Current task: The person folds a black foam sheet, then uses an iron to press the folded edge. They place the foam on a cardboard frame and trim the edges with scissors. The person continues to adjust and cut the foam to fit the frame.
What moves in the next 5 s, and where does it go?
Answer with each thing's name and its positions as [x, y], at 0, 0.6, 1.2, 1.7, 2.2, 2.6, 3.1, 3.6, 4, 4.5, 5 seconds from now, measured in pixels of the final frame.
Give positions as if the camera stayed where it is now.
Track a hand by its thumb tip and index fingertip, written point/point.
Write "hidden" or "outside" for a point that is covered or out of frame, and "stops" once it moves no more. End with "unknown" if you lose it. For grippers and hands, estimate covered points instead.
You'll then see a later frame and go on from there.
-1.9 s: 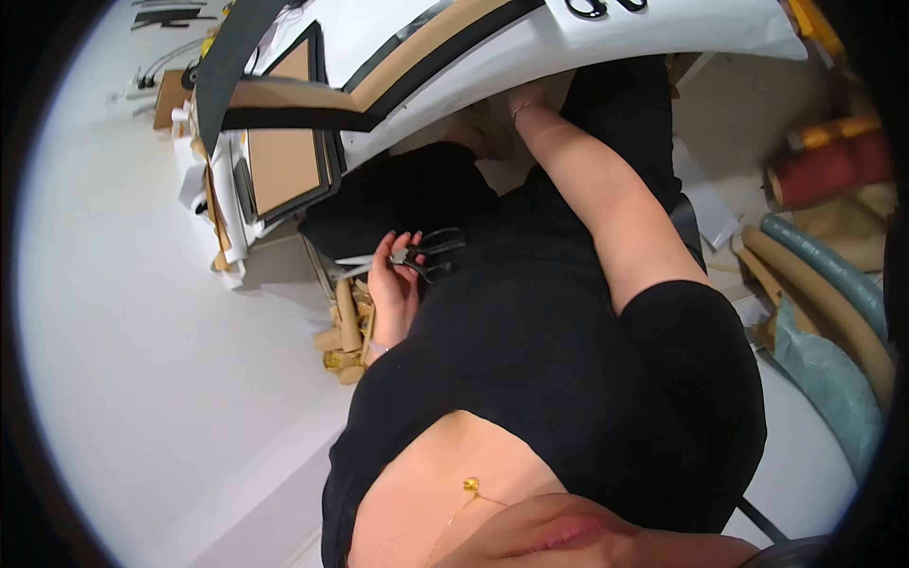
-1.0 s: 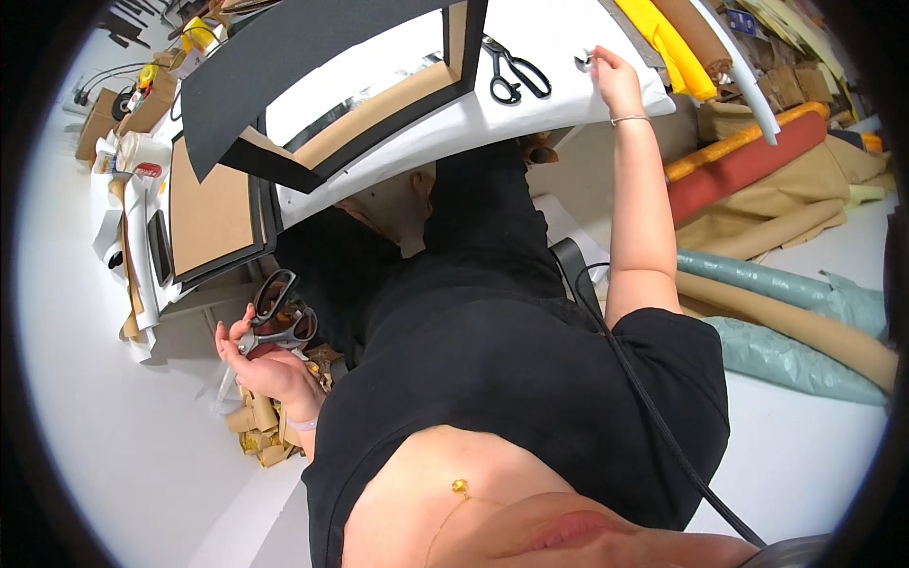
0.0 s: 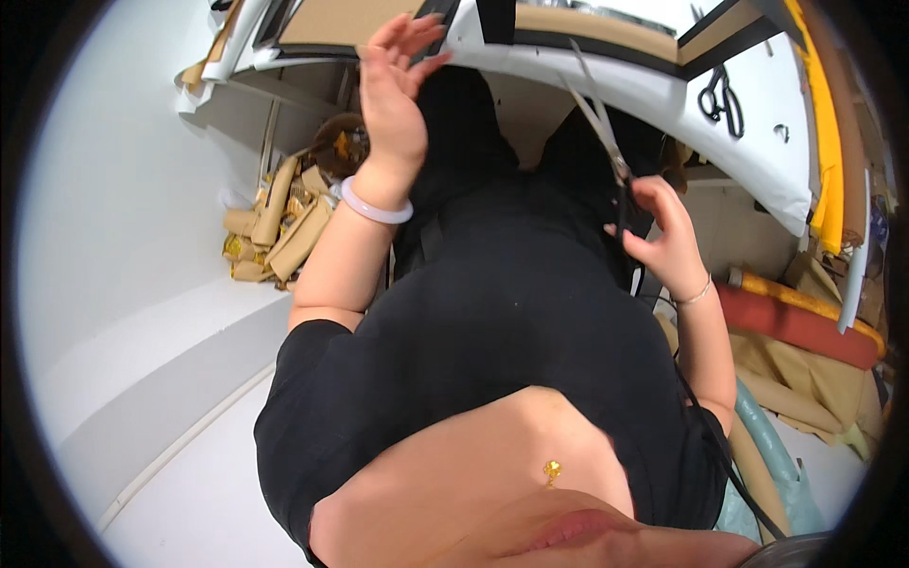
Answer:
black foam-covered cardboard frame: [639, 31] outside [619, 16] outside outside outside outside outside outside outside outside
silver-bladed scissors with black handles: [622, 170] [659, 149] [663, 78] [653, 16] [633, 11] [635, 10] [632, 7] [635, 8] [654, 20] [697, 45] [791, 131]
left hand: [358, 52]/[418, 13] outside outside outside outside outside outside outside outside unknown
right hand: [616, 228]/[634, 192] [637, 184]/[667, 160] [677, 129]/[690, 94] [689, 72]/[687, 36] [680, 65]/[677, 32] [683, 61]/[680, 31] [684, 60]/[687, 36] [679, 60]/[691, 39] [691, 71]/[703, 53] [724, 101]/[734, 78] [779, 162]/[796, 166]

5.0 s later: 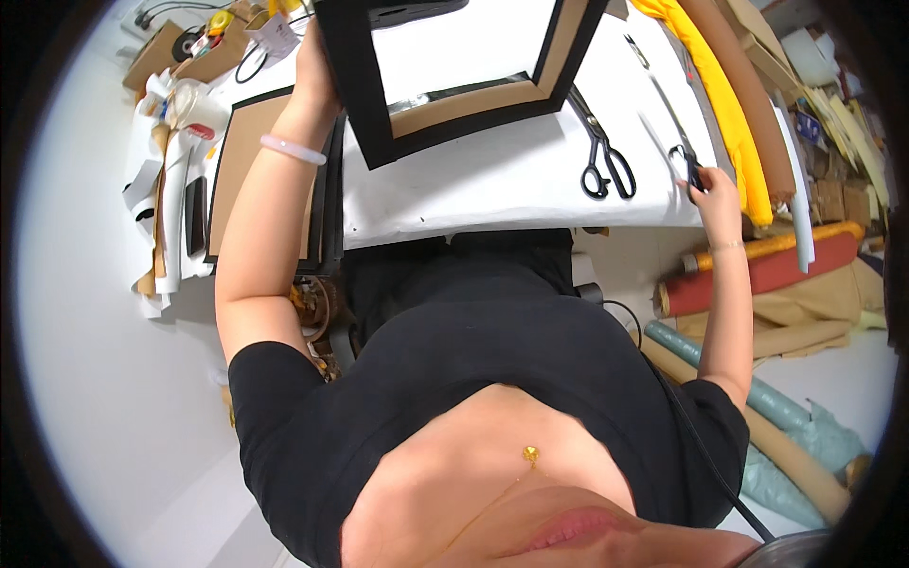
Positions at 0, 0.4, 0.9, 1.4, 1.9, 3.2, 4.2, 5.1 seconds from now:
black foam-covered cardboard frame: [462, 64] [458, 52] [447, 57] [416, 18] [385, 56] [359, 142] [416, 120] [433, 109]
silver-bladed scissors with black handles: [685, 149] [646, 132] [629, 144] stops
left hand: [328, 20]/[349, 27] [295, 11]/[333, 4] [289, 21]/[330, 13] [230, 41]/[271, 30] [151, 87]/[171, 38] [145, 142]/[137, 103] [199, 64]/[198, 33] [215, 34]/[220, 15]
right hand: [682, 182]/[701, 175] [644, 162]/[667, 157] [606, 108]/[628, 91] outside outside [678, 31]/outside [735, 95]/[679, 89] [717, 97]/[657, 102]

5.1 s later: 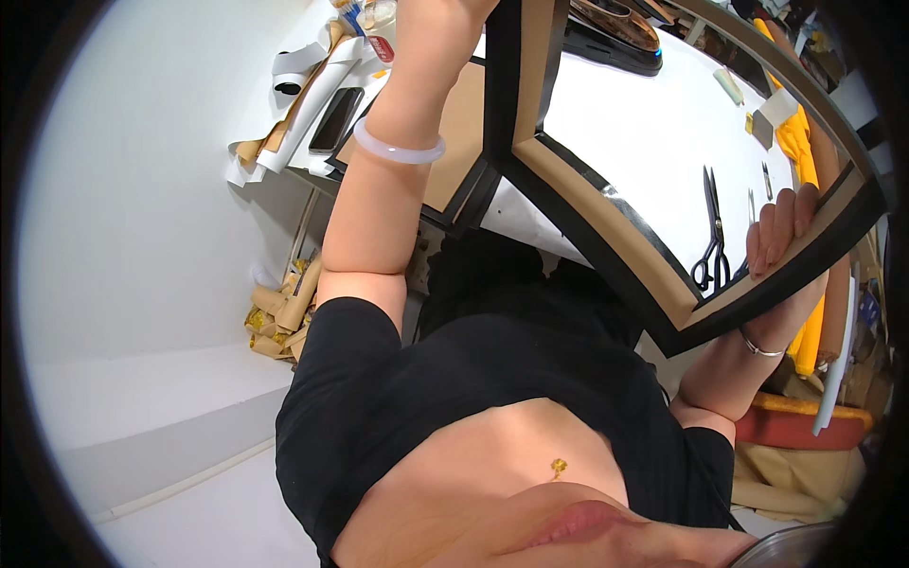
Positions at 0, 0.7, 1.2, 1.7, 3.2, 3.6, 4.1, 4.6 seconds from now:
black foam-covered cardboard frame: [675, 156] [675, 160] [679, 163] [689, 168] [694, 172] [689, 177] [686, 176] [662, 171]
left hand: outside [526, 6]/outside [542, 14]/outside outside [564, 61]/[571, 44] [552, 87]/[570, 62] [523, 116]/[541, 73] [482, 130]/[509, 89]
right hand: [834, 239]/[799, 228] [827, 244]/[798, 233] [824, 247]/[798, 238] [822, 258]/[796, 249] [835, 261]/[811, 255] [835, 257]/[812, 251] [828, 241]/[804, 233] [824, 226]/[806, 236]

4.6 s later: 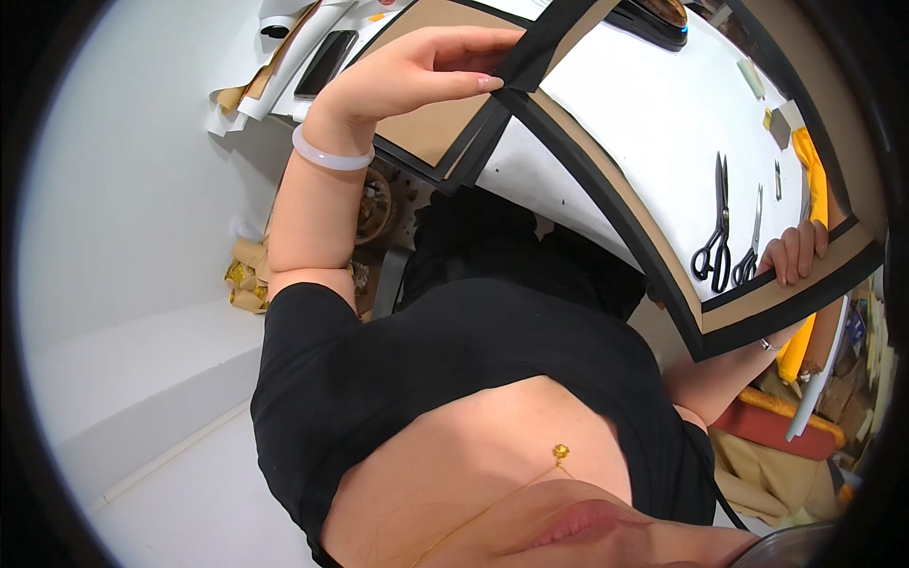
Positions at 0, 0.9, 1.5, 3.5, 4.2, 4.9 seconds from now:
black foam-covered cardboard frame: [689, 156] [670, 112] [586, 37] [598, 100] [604, 93] [610, 100]
small black thread snips: [778, 180] hidden hidden [614, 138] [656, 119] [692, 131]
left hand: [489, 81]/[526, 39] outside outside [399, 105]/[439, 7] [417, 128]/[475, 31] [437, 160]/[490, 40]
right hand: [840, 253]/[820, 256] [740, 190]/[733, 209] [778, 185]/[777, 183] [668, 132]/[566, 95] [676, 135]/[589, 78] [669, 146]/[594, 91]

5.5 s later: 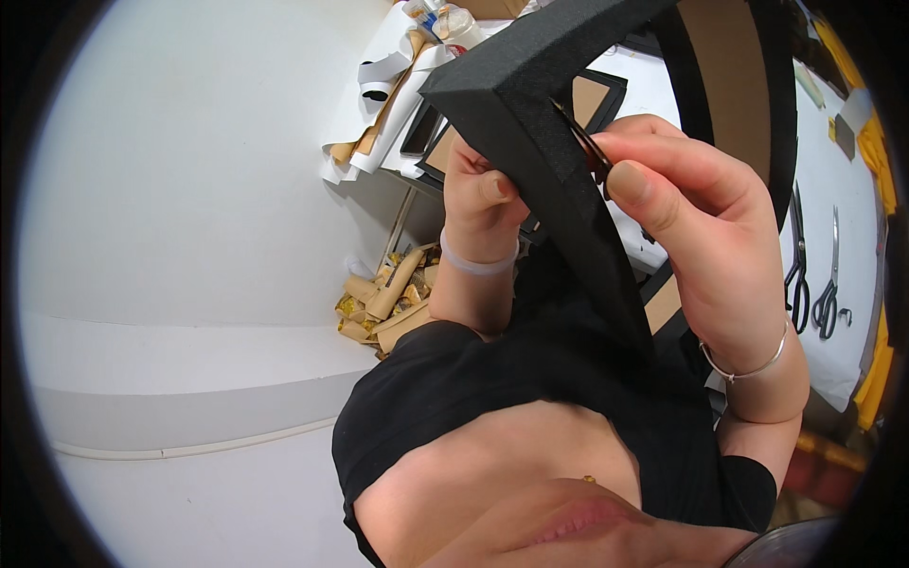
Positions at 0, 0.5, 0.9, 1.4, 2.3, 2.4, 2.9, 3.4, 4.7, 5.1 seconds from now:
black foam-covered cardboard frame: [618, 149] [617, 145] [615, 143] [618, 144] [599, 117] [608, 105] [625, 70] [716, 89] [764, 149] [767, 150]
small black thread snips: [601, 160] [592, 149] [603, 156] [607, 172] [876, 207] [861, 243] [861, 285] stops
left hand: [492, 208]/[520, 113] [508, 166]/[510, 119] [489, 203]/[521, 123] [508, 205]/[529, 138] [443, 145]/[460, 89] [443, 119]/[463, 68] [451, 92]/[467, 38] [464, 75]/[508, 35] [593, 76]/[585, 67] [613, 60]/[595, 69]
right hand: [614, 180]/[571, 148] [604, 178]/[567, 146] [612, 185]/[574, 160] [629, 200]/[573, 174] [869, 222]/[873, 215] [860, 244]/[863, 246] [789, 203]/[716, 168] [826, 214]/[818, 157] [842, 240]/[867, 192] [838, 247]/[857, 206]

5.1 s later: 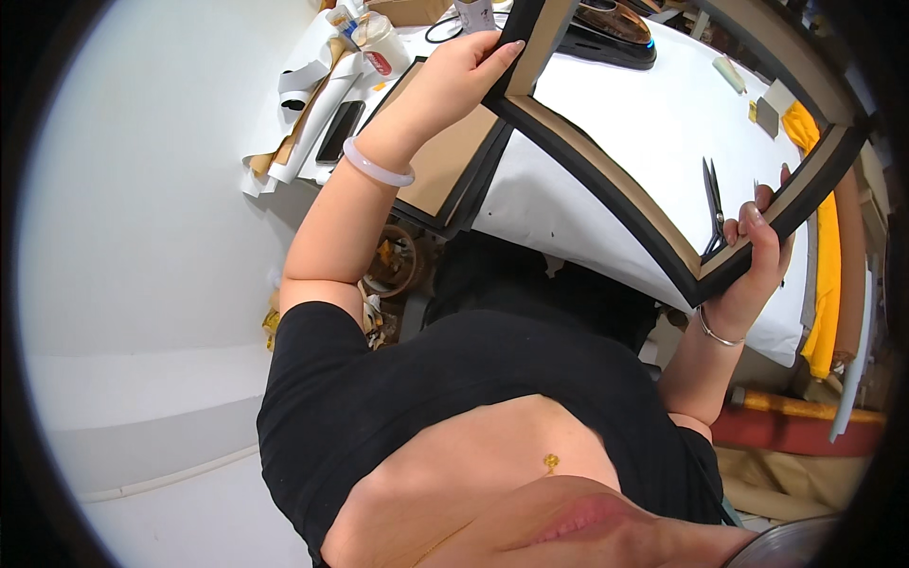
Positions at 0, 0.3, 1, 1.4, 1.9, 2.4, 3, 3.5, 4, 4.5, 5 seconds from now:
black foam-covered cardboard frame: [675, 128] [675, 108] [635, 130] [664, 141] [668, 149] [681, 140] [634, 92] [622, 98] [659, 114] [631, 122] [577, 140]
left hand: [519, 56]/[503, 66] [532, 32]/[511, 40] outside outside outside [557, 26]/[545, 11] outside outside [540, 48]/outside [515, 98]/[508, 86] [507, 36]/[468, 4]
right hand: [756, 210]/[777, 173] [743, 225]/[758, 183] [690, 256]/[725, 202] [689, 259]/[746, 210] [711, 262]/[755, 207] [711, 254]/[765, 212] [666, 191]/[669, 174] [661, 180]/[651, 174] [764, 190]/[777, 183] [741, 178]/[751, 170] [715, 183]/[721, 178]

